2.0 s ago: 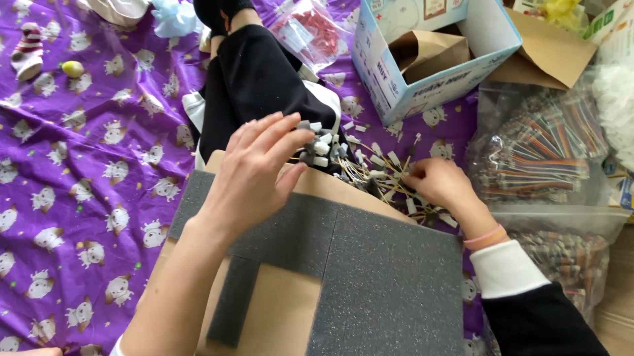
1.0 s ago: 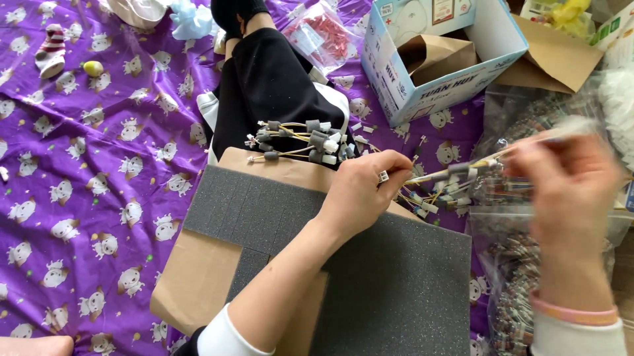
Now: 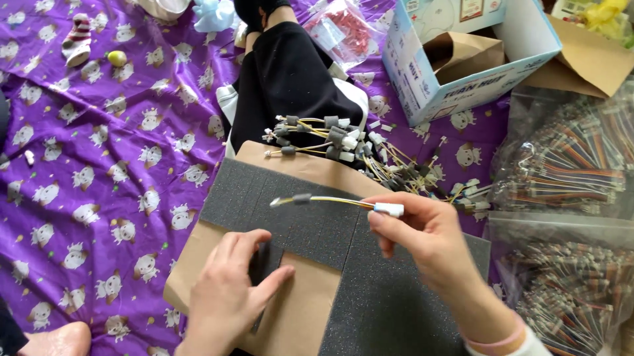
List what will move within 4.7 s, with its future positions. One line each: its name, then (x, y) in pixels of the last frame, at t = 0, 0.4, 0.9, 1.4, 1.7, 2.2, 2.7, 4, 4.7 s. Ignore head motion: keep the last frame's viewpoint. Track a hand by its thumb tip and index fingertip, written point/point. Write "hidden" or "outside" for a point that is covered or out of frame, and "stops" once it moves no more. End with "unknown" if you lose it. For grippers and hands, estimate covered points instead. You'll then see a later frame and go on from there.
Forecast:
yellow-white wire with connectors: (335, 200) (326, 195) (306, 198) (338, 184) (327, 199) (313, 213) (304, 221) (341, 258) (335, 278)
gray foam strip: (266, 272) (247, 288) (288, 275) (347, 256) (348, 258) (352, 254) (358, 241) (354, 226) (363, 252)
left hand: (289, 266)/(265, 236) (234, 265)/(223, 229) (274, 257)/(267, 218) (338, 272)/(334, 270) (353, 256)/(351, 252) (360, 248)/(357, 251) (358, 244)/(355, 245) (358, 249)/(362, 242) (366, 286)/(376, 250)
right hand: (374, 223)/(363, 206) (363, 215)/(352, 197) (355, 231)/(337, 206) (386, 226)/(360, 196) (387, 237)/(371, 214) (380, 246)/(377, 233) (373, 257)/(374, 239) (381, 274)/(381, 250) (390, 281)/(388, 255)

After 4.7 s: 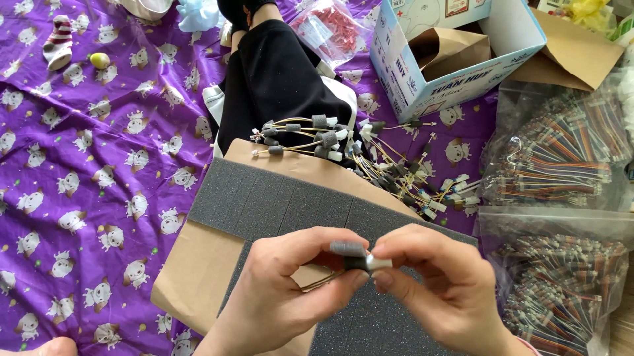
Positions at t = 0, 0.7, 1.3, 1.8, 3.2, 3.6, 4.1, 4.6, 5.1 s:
yellow-white wire with connectors: (325, 280) (325, 275) (327, 285) (346, 251) (304, 136) (298, 137) (288, 138) stops
yellow-white wire with connectors: hidden hidden hidden hidden hidden hidden (409, 165) (392, 227) (421, 325)
yellow-white wire with connectors: hidden hidden hidden hidden hidden hidden hidden (409, 205) (352, 313)
gray foam strip: (351, 253) (354, 267) (358, 274) (356, 249) (314, 149) stops
left hand: (355, 287)/(365, 251) (358, 298)/(364, 263) (354, 296)/(362, 260) (341, 253)/(342, 246) (294, 142)/(302, 116) (326, 143)/(330, 132) (358, 183)/(356, 187) (385, 233)/(394, 225) (345, 324)/(355, 312)
right hand: (380, 280)/(378, 255) (375, 290)/(374, 268) (377, 297)/(377, 273) (372, 260)/(368, 249) (423, 174)/(425, 173) (410, 181)/(412, 179) (425, 172)/(425, 168) (401, 254)/(388, 255) (451, 313)/(442, 308)

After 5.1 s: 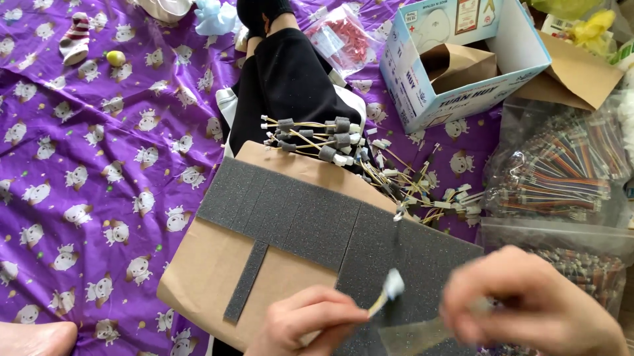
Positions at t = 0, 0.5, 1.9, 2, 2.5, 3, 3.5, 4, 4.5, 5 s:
yellow-white wire with connectors: (431, 331) (299, 195) (305, 222) (303, 219) (310, 224) (297, 241) (324, 270) (333, 274) (325, 274) (324, 291)
yellow-white wire with connectors: (365, 314) (341, 322) stops
gray foam strip: (246, 282) (241, 260) (335, 258) (338, 259) (343, 255) (348, 258) (335, 230) (338, 235) (345, 267) (349, 266)
left hand: (351, 328)/(363, 316) (271, 258)/(252, 237) (346, 259)/(350, 259) (349, 255)/(351, 253) (354, 254)/(355, 259) (353, 269)/(352, 248) (335, 255)/(321, 243) (351, 263)/(355, 261) (365, 302)/(364, 272) (362, 307)/(363, 272)
right hand: (462, 321)/(453, 316) (362, 211)/(343, 201) (382, 237)/(363, 222) (381, 245)/(366, 228) (373, 261)/(367, 239) (380, 260)/(377, 252) (366, 294)/(366, 273) (373, 290)/(375, 267) (377, 289)/(379, 268) (384, 292)/(382, 264)

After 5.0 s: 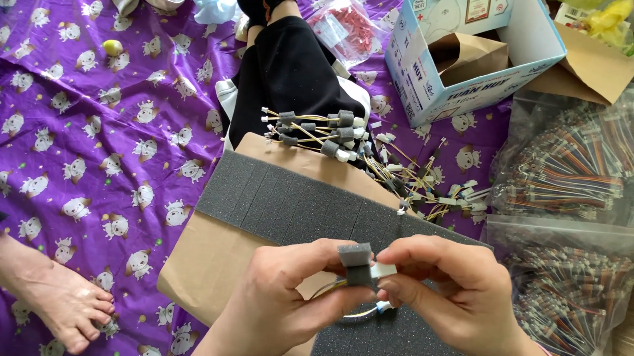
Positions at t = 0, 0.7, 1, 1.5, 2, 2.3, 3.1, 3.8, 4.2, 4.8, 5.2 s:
yellow-white wire with connectors: (329, 287) (332, 279) (330, 280) (339, 282) (303, 145) (288, 148) stops
yellow-white wire with connectors: (353, 315) (353, 315) (353, 315) (353, 315) (339, 314) (350, 263) (344, 207) (345, 225) (344, 239) (334, 248) (331, 262)
gray foam strip: (357, 263) (359, 272) (359, 273) (363, 279) (324, 153) (310, 154) stops
gray foam strip: hidden hidden hidden hidden hidden hidden hidden (350, 297) (355, 293) (366, 278) (376, 253)
left hand: (367, 303)/(368, 268) (364, 304)/(367, 263) (359, 299)/(371, 261) (362, 297)/(371, 258) (324, 154)/(331, 128) (309, 244)/(308, 249) outside (360, 271)/(342, 221) (366, 270)/(344, 221) (364, 269)/(346, 217) (365, 287)/(346, 204)
right hand: (388, 287)/(387, 259) (381, 287)/(380, 268) (381, 292)/(379, 273) (384, 291)/(381, 270) (367, 327)/(365, 306) (399, 269)/(393, 267) (380, 231)/(367, 219) (395, 263)/(368, 233) (389, 282)/(389, 260) (382, 292)/(383, 273) (389, 300)/(387, 283)

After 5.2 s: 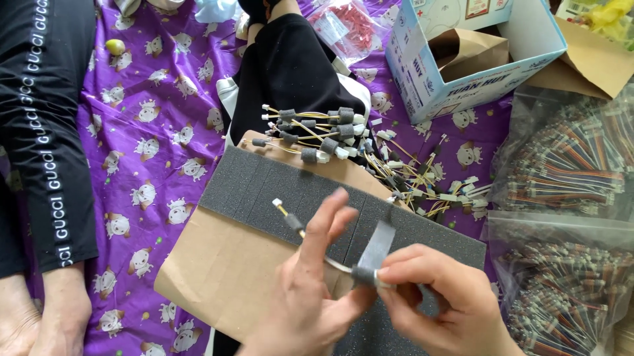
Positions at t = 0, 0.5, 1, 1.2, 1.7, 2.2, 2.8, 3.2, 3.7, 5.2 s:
yellow-white wire with connectors: (329, 261) (334, 290) (334, 266) (336, 267) (340, 281) (347, 289) (368, 289) (381, 285) (320, 128) (316, 140)
yellow-white wire with connectors: hidden hidden hidden hidden hidden hidden hidden hidden (406, 194) (360, 221)
gray foam strip: (373, 252) (352, 250) (367, 276) (361, 259) (367, 267) (374, 278) (392, 294) (391, 286) (335, 143) (333, 148)
left hand: (363, 286)/(342, 204) (351, 250)/(352, 255) (369, 295)/(374, 250) (368, 285)/(375, 256) (370, 298)/(380, 275) (375, 302)/(385, 267) (387, 285)/(397, 282) (384, 291)/(392, 280) (325, 158)/(342, 136) (299, 343)/(293, 355)
right hand: (387, 299)/(385, 281) (374, 311)/(369, 299) (388, 284)/(386, 263) (390, 283)/(385, 259) (389, 300)/(390, 275) (397, 300)/(396, 274) (406, 314)/(414, 296) (401, 291)/(392, 279) (399, 207)/(392, 199) (400, 253)/(386, 234)

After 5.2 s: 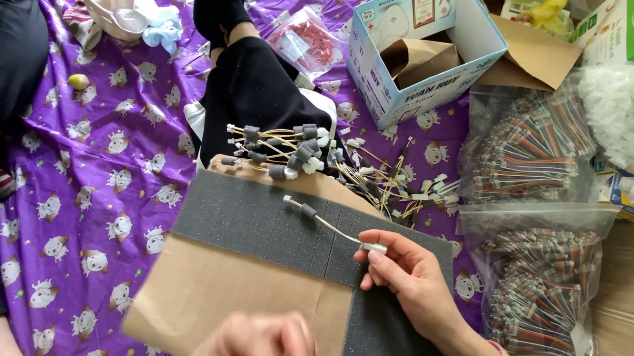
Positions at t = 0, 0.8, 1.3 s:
yellow-white wire with connectors: (334, 228) (339, 249) (340, 253)
left hand: outside (378, 284)/(356, 232) (377, 275)/(359, 230)
right hand: (375, 256)/(360, 238) (405, 285)/(400, 270) (393, 320)/(385, 300)

